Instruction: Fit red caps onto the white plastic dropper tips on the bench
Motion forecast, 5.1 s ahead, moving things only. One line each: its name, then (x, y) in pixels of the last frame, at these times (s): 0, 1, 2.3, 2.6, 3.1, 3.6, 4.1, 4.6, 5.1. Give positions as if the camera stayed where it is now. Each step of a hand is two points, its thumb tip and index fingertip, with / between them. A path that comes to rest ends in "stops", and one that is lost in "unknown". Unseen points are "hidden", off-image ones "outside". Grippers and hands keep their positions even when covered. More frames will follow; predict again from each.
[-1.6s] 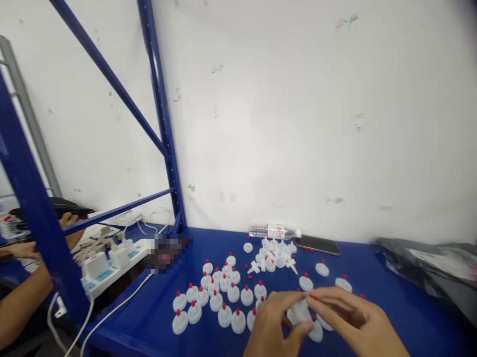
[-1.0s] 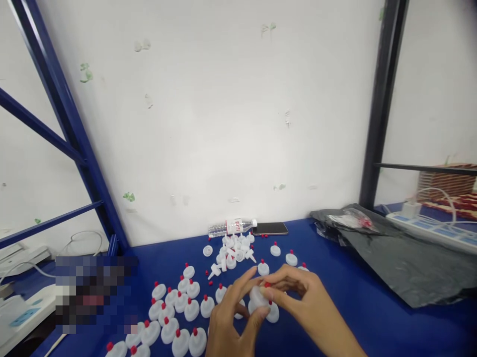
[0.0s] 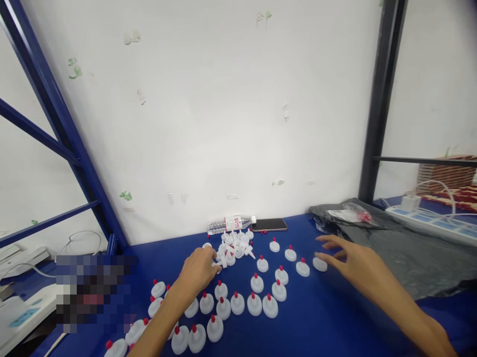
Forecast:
white plastic dropper tip: (216, 264) (177, 268) (253, 301) (251, 296) (263, 297) (307, 289) stops
small red cap: hidden hidden (252, 287) (258, 285) (267, 281) (306, 279) stops
white plastic dropper tip: hidden hidden hidden hidden hidden hidden hidden (248, 244) (217, 270)
left hand: (220, 264)/(215, 257) (178, 260)/(180, 252) (258, 309)/(255, 278) (255, 303)/(255, 275) (256, 296)/(254, 271) (218, 269)/(224, 270) (214, 270)/(220, 270) (216, 267)/(220, 268) (223, 268)/(221, 257)
right hand: (319, 253)/(316, 244) (218, 277)/(214, 282) (255, 286)/(252, 288) (258, 279)/(255, 283) (264, 282)/(263, 280) (303, 283)/(308, 288) (262, 251)/(259, 253) (250, 253)/(247, 246) (223, 261)/(222, 261)

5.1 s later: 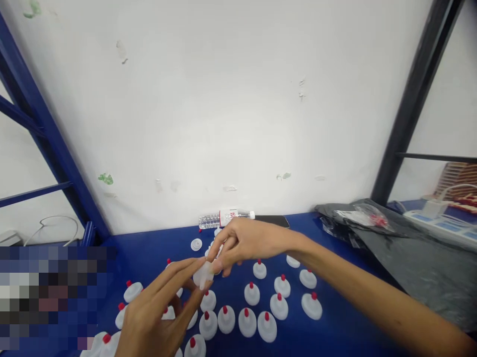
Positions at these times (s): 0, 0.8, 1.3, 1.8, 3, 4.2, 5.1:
white plastic dropper tip: (203, 276) (200, 284) (203, 281) (203, 286) (261, 247) stops
small red cap: hidden hidden (226, 229) (206, 265) (261, 240) stops
white plastic dropper tip: hidden hidden hidden hidden (247, 232) (205, 278) (206, 276)
left hand: (208, 282)/(207, 265) (219, 285)/(216, 261) (217, 279)/(213, 263) (220, 283)/(209, 267) (202, 274)/(205, 268) (215, 282)/(212, 267) (214, 280)/(212, 267)
right hand: (208, 275)/(208, 272) (252, 242)/(249, 242) (230, 236)/(225, 234) (208, 282)/(205, 272) (248, 232)/(252, 231) (209, 269)/(206, 265) (261, 231)/(263, 227)

